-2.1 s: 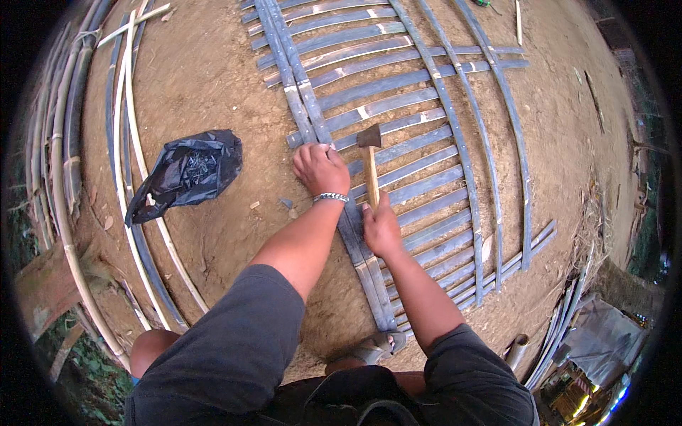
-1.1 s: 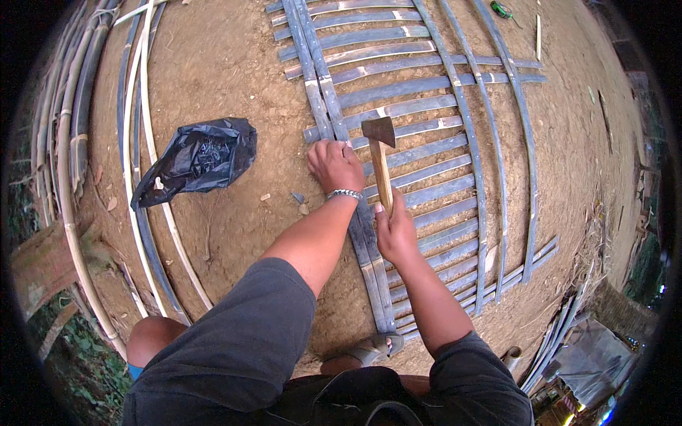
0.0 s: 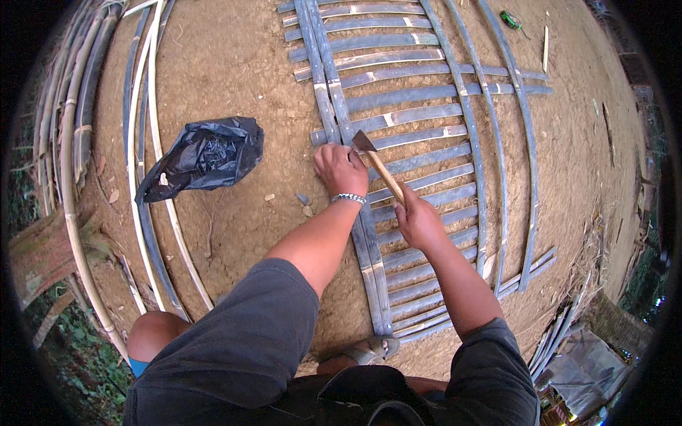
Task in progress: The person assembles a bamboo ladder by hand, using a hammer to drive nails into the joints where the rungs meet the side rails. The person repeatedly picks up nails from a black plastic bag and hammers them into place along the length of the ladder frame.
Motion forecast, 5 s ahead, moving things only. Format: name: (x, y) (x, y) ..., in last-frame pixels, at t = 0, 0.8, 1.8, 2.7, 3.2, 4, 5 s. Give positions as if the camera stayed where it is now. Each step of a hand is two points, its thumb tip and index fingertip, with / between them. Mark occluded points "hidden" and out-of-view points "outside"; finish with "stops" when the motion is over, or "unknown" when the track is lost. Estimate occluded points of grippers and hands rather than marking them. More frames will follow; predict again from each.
hatchet with wooden handle: (379, 165) (379, 168) (376, 164) (410, 167) (390, 154) (426, 195) (420, 223)
left hand: (353, 152)/(349, 151) (355, 150)/(350, 151) (353, 169)/(327, 148) (352, 170)/(327, 149) (353, 167)/(329, 147) (350, 165)/(326, 144) (217, 136)/(213, 133)
right hand: (398, 203)/(401, 180) (397, 205)/(403, 181) (395, 200)/(399, 177) (402, 199)/(405, 174) (402, 194)/(406, 171) (422, 243)/(430, 230) (395, 240)/(399, 237)

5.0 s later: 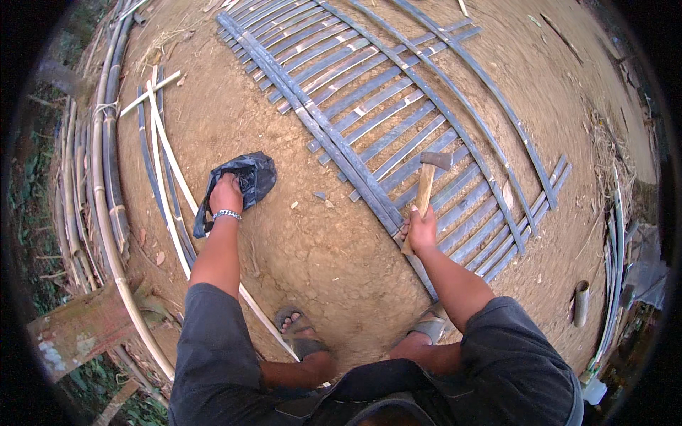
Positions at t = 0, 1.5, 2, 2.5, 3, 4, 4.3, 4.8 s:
hatchet with wooden handle: (426, 184) (367, 167) (382, 172) (392, 185) (393, 189) (351, 158) stops
small metal nail: hidden (352, 219) (357, 219) (326, 156) (329, 156) stops
left hand: (236, 179)/(232, 179) (353, 219)/(355, 217) (361, 220)/(357, 219) (329, 152)/(324, 153) (331, 156)/(327, 154) stops
right hand: (412, 207)/(415, 205) (357, 217)/(367, 201) (380, 217)/(389, 198) (384, 219)/(392, 212) (385, 226)/(394, 214) (375, 188)/(372, 166) stops

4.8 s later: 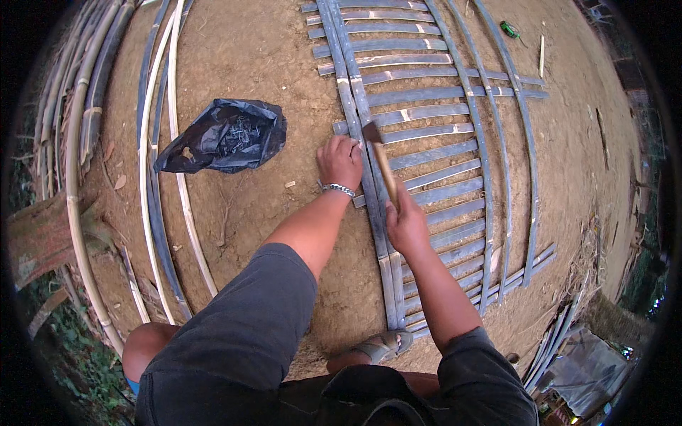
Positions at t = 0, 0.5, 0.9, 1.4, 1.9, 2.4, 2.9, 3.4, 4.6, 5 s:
hatchet with wooden handle: (380, 159) (384, 152) (385, 156) (407, 152) (414, 184) (411, 180) (410, 178) (409, 179) (406, 178) (379, 168)
small metal nail: hidden hidden hidden hidden hidden (331, 147) (335, 144) (338, 141) (338, 140) (347, 143)
left hand: (357, 147)/(354, 144) (393, 223)/(396, 196) (394, 228)/(400, 195) (399, 226)/(402, 195) (325, 146)/(325, 136) (325, 149)/(325, 141) (322, 145)/(323, 138) (344, 141)/(339, 141) (345, 139)/(339, 137) (351, 144)/(348, 142)
right hand: (391, 204)/(395, 178) (395, 196)/(401, 168) (398, 194)/(400, 168) (411, 192)/(416, 171) (392, 207)/(401, 198) (389, 206)/(397, 196) (387, 206)/(399, 195) (386, 206)/(398, 192) (383, 206)/(397, 192) (379, 210)/(394, 183)

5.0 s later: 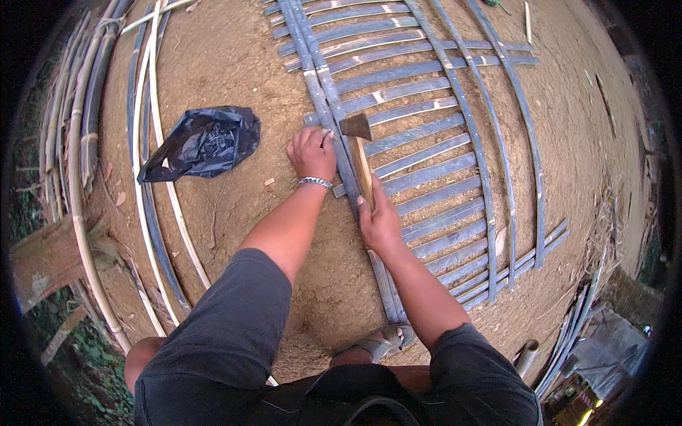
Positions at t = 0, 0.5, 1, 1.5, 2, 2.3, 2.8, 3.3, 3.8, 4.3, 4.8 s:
hatchet with wooden handle: (358, 155) (350, 146) (350, 146) (370, 142) (391, 149) (368, 142) (357, 147) (370, 137) (419, 163) stops
left hand: (330, 135)/(327, 134) (332, 137)/(330, 135) (334, 139)/(330, 136) (334, 138)/(330, 135) (393, 183)/(392, 154) (392, 189)/(395, 153) (394, 188)/(394, 156) (393, 186)/(396, 154) (387, 177)/(389, 157) (310, 133)/(312, 128) (314, 132)/(315, 128)
right hand: (363, 198)/(375, 170) (372, 190)/(372, 158) (372, 189)/(373, 158) (383, 188)/(389, 157) (404, 196)/(407, 172) (389, 184)/(388, 157) (389, 185)/(384, 158) (395, 177)/(393, 150) (390, 194)/(401, 182) (394, 189)/(407, 183) (391, 188)/(402, 182)

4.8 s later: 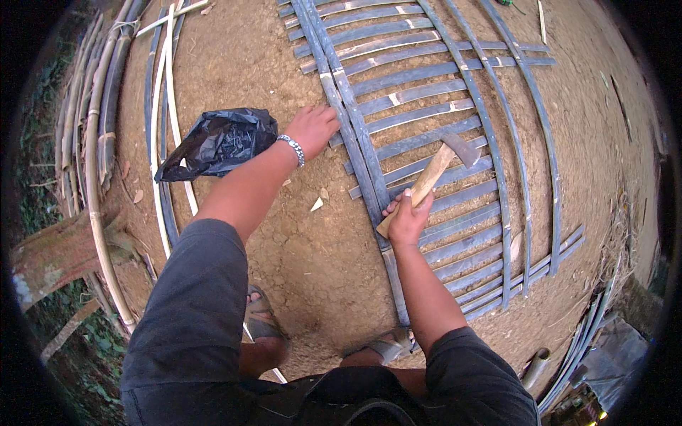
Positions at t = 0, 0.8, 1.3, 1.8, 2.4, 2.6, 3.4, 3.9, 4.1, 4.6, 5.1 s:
hatchet with wooden handle: (435, 169) (433, 165) (432, 163) (432, 161) (399, 171) (409, 174) (409, 165) (403, 164) (401, 164) (367, 145) (367, 147)
small metal nail: hidden hidden hidden (343, 195) (360, 212) (366, 213) (339, 137) (334, 137) (338, 137) (347, 138) (348, 138)
left hand: (330, 133)/(331, 129) (319, 136)/(320, 133) (316, 136)/(315, 134) (343, 197)/(339, 199) (362, 214)/(358, 204) (366, 208)/(365, 205) (344, 137)/(341, 138) (340, 136)/(336, 135) (342, 135)/(338, 135) (348, 138)/(344, 137) (349, 141)/(346, 136)
right hand: (406, 190)/(417, 184) (404, 188)/(415, 182) (403, 187)/(414, 181) (396, 187)/(415, 178) (368, 217)/(384, 200) (372, 213)/(389, 199) (376, 200)/(397, 185) (374, 204)/(393, 188) (372, 204)/(391, 188) (386, 193)/(390, 162) (390, 194)/(389, 163)

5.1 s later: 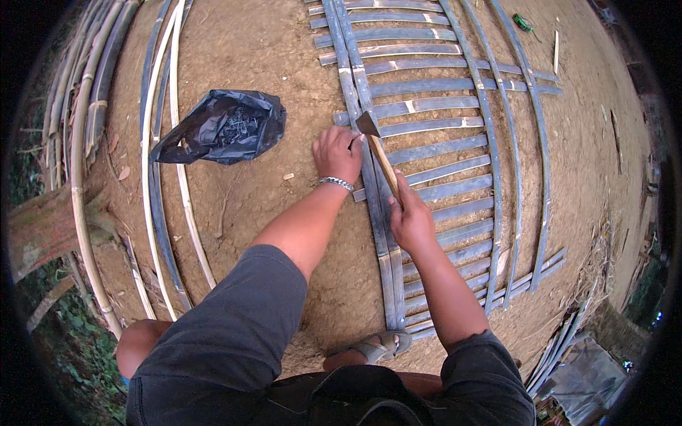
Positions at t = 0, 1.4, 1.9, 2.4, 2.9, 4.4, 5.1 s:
hatchet with wooden handle: (377, 150) (392, 151) (386, 142) (397, 146) (382, 145) (443, 220) (432, 212)
left hand: (357, 140)/(354, 135) (407, 197)/(418, 164) (404, 200)/(414, 167) (407, 200)/(417, 166) (406, 200)/(414, 165) (358, 175)/(357, 153) (349, 169)/(348, 154)
right hand: (394, 199)/(398, 169) (411, 198)/(414, 169) (414, 189)/(410, 157) (417, 191)/(414, 160) (413, 189)/(409, 157) (403, 236)/(427, 229) (398, 234)/(421, 226)

